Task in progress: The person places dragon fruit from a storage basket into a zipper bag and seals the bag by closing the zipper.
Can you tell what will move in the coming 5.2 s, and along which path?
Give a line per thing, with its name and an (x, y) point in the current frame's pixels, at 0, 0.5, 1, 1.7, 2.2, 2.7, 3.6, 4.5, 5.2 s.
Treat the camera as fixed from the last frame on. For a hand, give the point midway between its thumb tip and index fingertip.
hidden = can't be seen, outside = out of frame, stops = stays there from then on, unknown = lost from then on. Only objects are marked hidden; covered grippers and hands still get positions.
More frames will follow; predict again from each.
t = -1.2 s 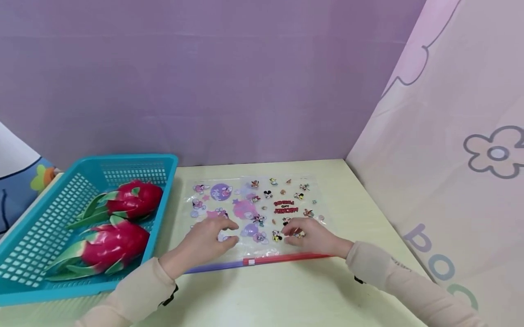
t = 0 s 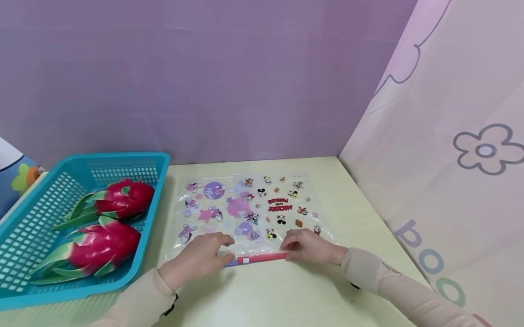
clear Mickey bag with red zipper: (282, 213) (282, 213) (282, 212) (282, 212) (280, 206) (273, 200) (262, 198) (260, 177) (260, 191)
left hand: (233, 250) (232, 252) (233, 254) (232, 254) (228, 230) (248, 214) (230, 203) (222, 199) (233, 203)
right hand: (282, 256) (281, 257) (285, 257) (283, 253) (278, 237) (261, 214) (279, 180) (288, 161) (273, 176)

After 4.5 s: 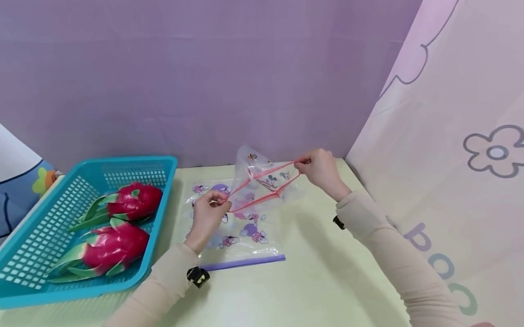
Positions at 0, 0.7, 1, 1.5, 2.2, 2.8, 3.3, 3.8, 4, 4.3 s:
clear Mickey bag with red zipper: (264, 181) (264, 195) (264, 198) stops
left hand: (227, 202) (238, 206) (239, 209) (241, 212) (241, 226) (219, 249) (148, 239) (120, 234) (114, 238) (107, 246)
right hand: (293, 165) (277, 180) (275, 183) stops

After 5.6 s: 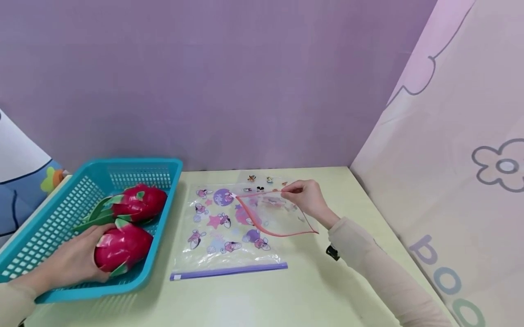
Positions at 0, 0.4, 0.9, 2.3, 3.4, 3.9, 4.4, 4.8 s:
clear Mickey bag with red zipper: (273, 206) (271, 205) (271, 207) (276, 207) (294, 212) (296, 211) (297, 210) (297, 206)
pink dragon fruit with green leaves: (116, 248) (114, 245) (109, 236) (225, 206) (262, 206) (262, 216) stops
left hand: (112, 253) (108, 250) (101, 242) (219, 210) (257, 210) (259, 219) stops

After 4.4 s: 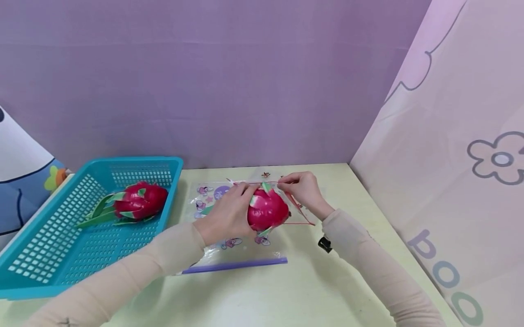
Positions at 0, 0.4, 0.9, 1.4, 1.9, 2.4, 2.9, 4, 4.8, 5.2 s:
clear Mickey bag with red zipper: (295, 205) (295, 201) (298, 197) (298, 196) (299, 183) (298, 182) (281, 180) (280, 187) (277, 185) (274, 193)
pink dragon fruit with green leaves: (261, 209) (260, 210) (262, 208) (263, 208) (263, 205) (268, 206) (273, 198) (276, 195) stops
left hand: (259, 212) (258, 212) (259, 210) (261, 207) (268, 206) (272, 206) (275, 196) (274, 193) (282, 196) (259, 182)
right hand: (277, 184) (273, 182) (269, 182) (267, 181) (266, 180) (271, 179) (274, 177) (289, 162) (285, 159) (286, 157)

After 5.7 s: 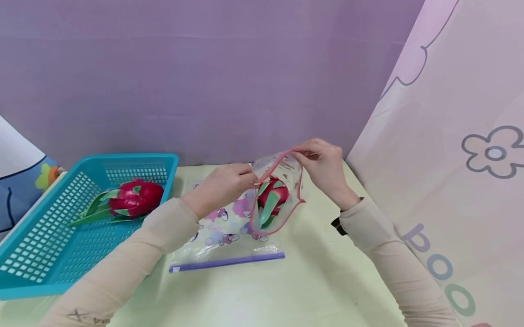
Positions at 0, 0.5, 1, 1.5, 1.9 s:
clear Mickey bag with red zipper: (276, 191) (277, 190) (276, 189) (273, 187) (271, 174)
left hand: (254, 189) (248, 179) (246, 177) (246, 178) (236, 164)
right hand: (290, 152) (303, 162) (304, 204) (291, 203) (300, 177)

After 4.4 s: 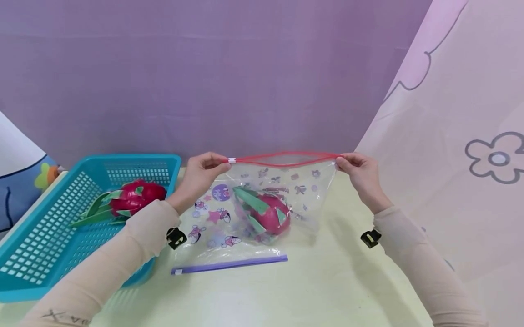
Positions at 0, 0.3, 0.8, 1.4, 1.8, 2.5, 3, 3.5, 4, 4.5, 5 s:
left hand: (228, 164) (232, 166) (235, 166) (237, 166) (239, 167) (237, 168) (235, 167) (234, 167) (232, 166) stops

